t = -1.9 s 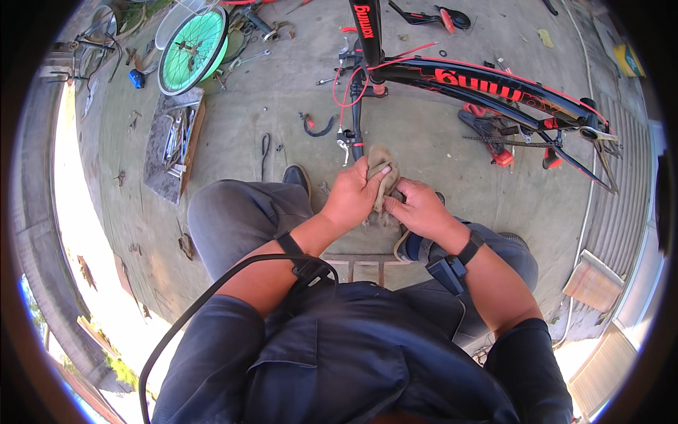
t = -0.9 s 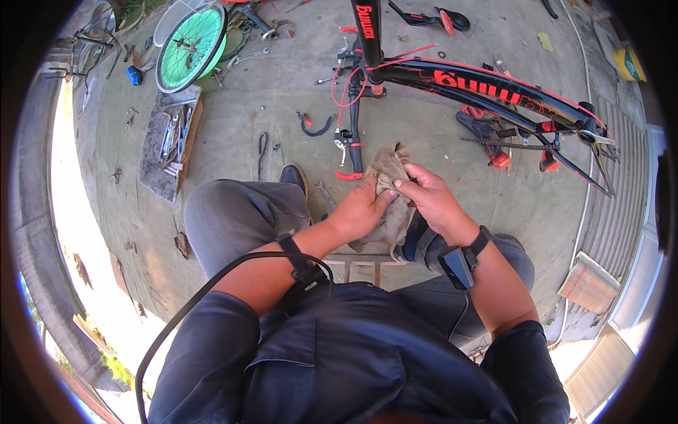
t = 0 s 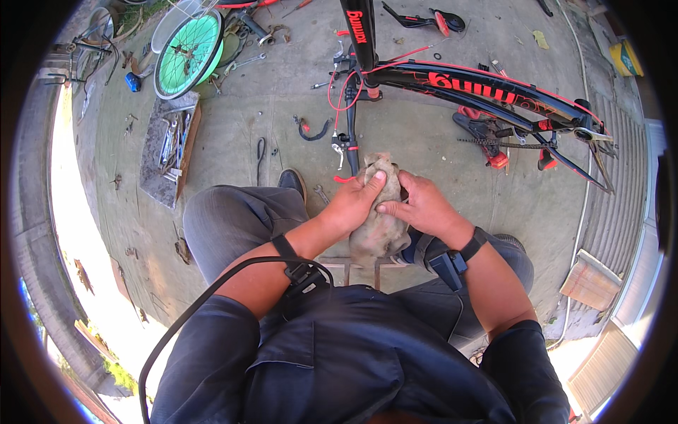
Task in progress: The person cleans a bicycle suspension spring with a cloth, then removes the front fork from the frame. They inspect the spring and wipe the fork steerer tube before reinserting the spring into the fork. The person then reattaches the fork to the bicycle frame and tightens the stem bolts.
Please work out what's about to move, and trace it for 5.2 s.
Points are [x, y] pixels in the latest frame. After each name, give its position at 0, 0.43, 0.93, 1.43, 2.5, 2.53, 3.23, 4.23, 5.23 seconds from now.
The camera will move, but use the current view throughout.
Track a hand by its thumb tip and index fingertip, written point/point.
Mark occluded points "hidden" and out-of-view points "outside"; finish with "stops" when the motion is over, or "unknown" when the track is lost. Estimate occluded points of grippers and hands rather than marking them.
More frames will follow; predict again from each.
dirty beige cloth: [379, 210] [379, 208] [390, 181] [386, 174] [397, 189] [397, 188] [397, 194] [420, 187] [407, 163]
left hand: [382, 171]/[395, 177] [378, 170]/[392, 177] [377, 178]/[377, 180] [389, 186]/[394, 194] [390, 186]/[395, 185] [389, 187]/[395, 185] [386, 210]/[400, 196] [383, 207]/[391, 194] [384, 210]/[389, 201]
right hand: [379, 209]/[395, 187] [383, 204]/[391, 191] [403, 172]/[412, 177] [391, 202]/[392, 158] [405, 181]/[395, 168] [403, 185]/[394, 165] [394, 192]/[392, 174] [423, 150]/[428, 165] [417, 173]/[421, 158]

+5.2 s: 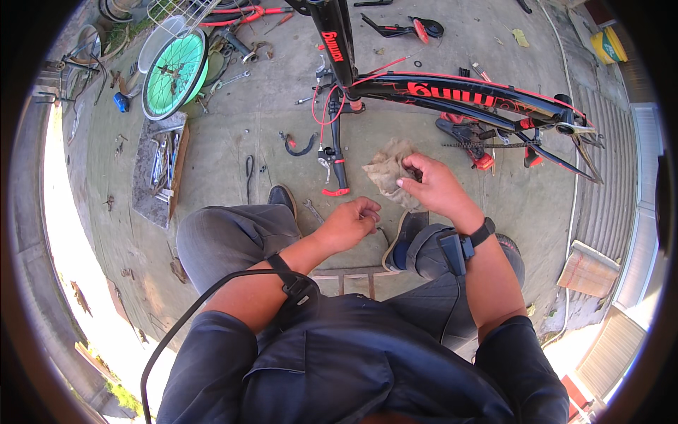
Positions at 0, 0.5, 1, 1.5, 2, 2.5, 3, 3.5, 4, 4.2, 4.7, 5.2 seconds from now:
dirty beige cloth: [392, 173] [392, 173] [401, 164] [388, 151] stops
right hand: [402, 182]/[405, 167] [403, 184]/[405, 168] [417, 179]/[417, 162] [421, 174]/[420, 159] [419, 173]/[420, 159] [415, 176]/[414, 161] [412, 177]/[411, 163] [411, 178]/[411, 163] [408, 178]/[409, 163] stops

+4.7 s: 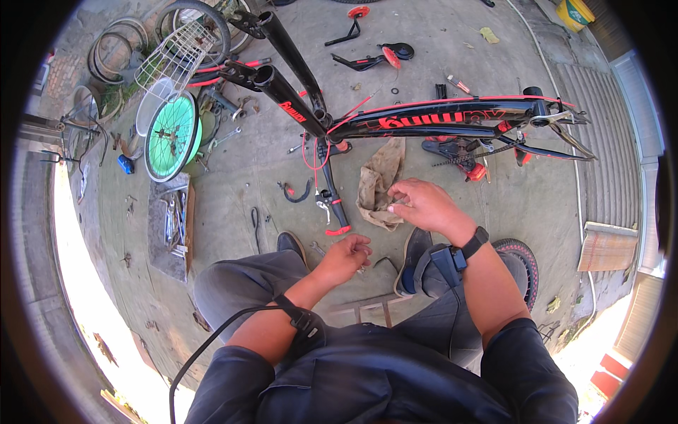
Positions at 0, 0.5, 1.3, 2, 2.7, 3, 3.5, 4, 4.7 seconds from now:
left hand: [363, 254]/[367, 242] [362, 253]/[366, 241] [364, 253]/[368, 242] [366, 268]/[370, 257] [362, 292]/[362, 284] [361, 292]/[361, 284] [362, 291]/[361, 283] [359, 288]/[358, 279] [342, 281]/[338, 278]
right hand: [394, 209]/[395, 194] [393, 209]/[395, 194] [392, 209]/[394, 194] [394, 208]/[395, 193] [391, 210]/[392, 195] [390, 210]/[391, 196] [390, 210]/[390, 196] [380, 216]/[382, 203] [368, 218]/[370, 204]

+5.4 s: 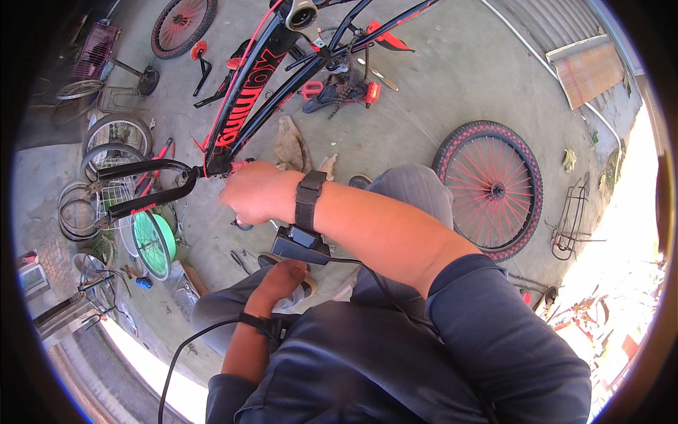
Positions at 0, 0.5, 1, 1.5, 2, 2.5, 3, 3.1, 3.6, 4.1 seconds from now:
black folding multi-tool: [288, 53] [288, 53] [288, 53] [288, 53] [288, 53] [288, 53] [305, 55] [303, 54] hidden hidden
left hand: [303, 272]/[302, 266] [252, 250]/[253, 246] [246, 195]/[246, 188] [239, 238]/[241, 231] [217, 314]/[216, 307] [226, 307]/[236, 313] [225, 320]/[234, 323] [230, 325]/[236, 327] [219, 291]/[226, 292] [225, 269]/[230, 269]
right hand: [247, 215]/[244, 204] [297, 121]/[302, 115] [292, 130]/[293, 123] [225, 179]/[229, 171] [216, 60]/[226, 56] [302, 52]/[298, 47] [313, 71]/[313, 64] [310, 68]/[311, 62] [267, 41]/[267, 39] unknown

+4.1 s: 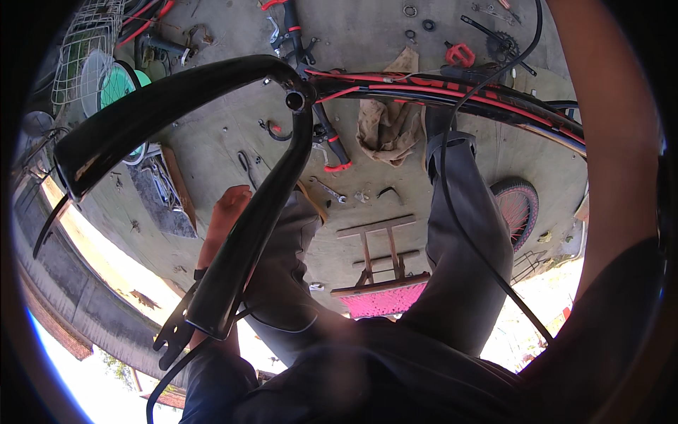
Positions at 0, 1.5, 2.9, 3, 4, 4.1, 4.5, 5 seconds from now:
black folding multi-tool: hidden [303, 309] [309, 263] [310, 263] [306, 262] [305, 262] [304, 262] [304, 251]
left hand: [245, 194]/[247, 189] [311, 308]/[316, 288] [280, 259]/[291, 256] [280, 259]/[291, 256] [272, 257]/[283, 254] [271, 257]/[283, 253] [270, 255]/[280, 250] [285, 246]/[279, 225]

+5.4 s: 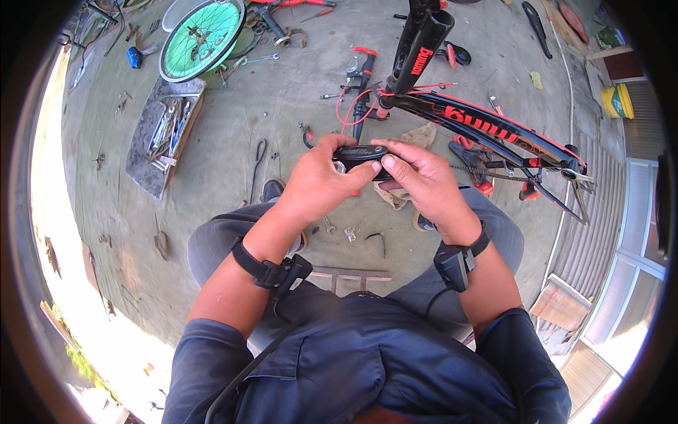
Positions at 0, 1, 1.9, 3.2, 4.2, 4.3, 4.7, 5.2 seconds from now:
black folding multi-tool: [362, 159] [388, 151] [386, 146] [387, 150] [387, 149] [387, 149] [385, 147] [386, 143]
left hand: [373, 166]/[350, 145] [337, 180]/[361, 142] [341, 179]/[361, 139] [334, 176]/[358, 138] [331, 173]/[356, 138] [331, 173]/[356, 138] [330, 173]/[352, 135] [335, 168]/[352, 133]
right hand: [388, 158]/[374, 141] [418, 129]/[397, 122] [385, 160]/[409, 113] [429, 138]/[413, 118] [438, 119]/[420, 118] [437, 119]/[420, 119] [426, 121]/[407, 124] [425, 122]/[401, 127]

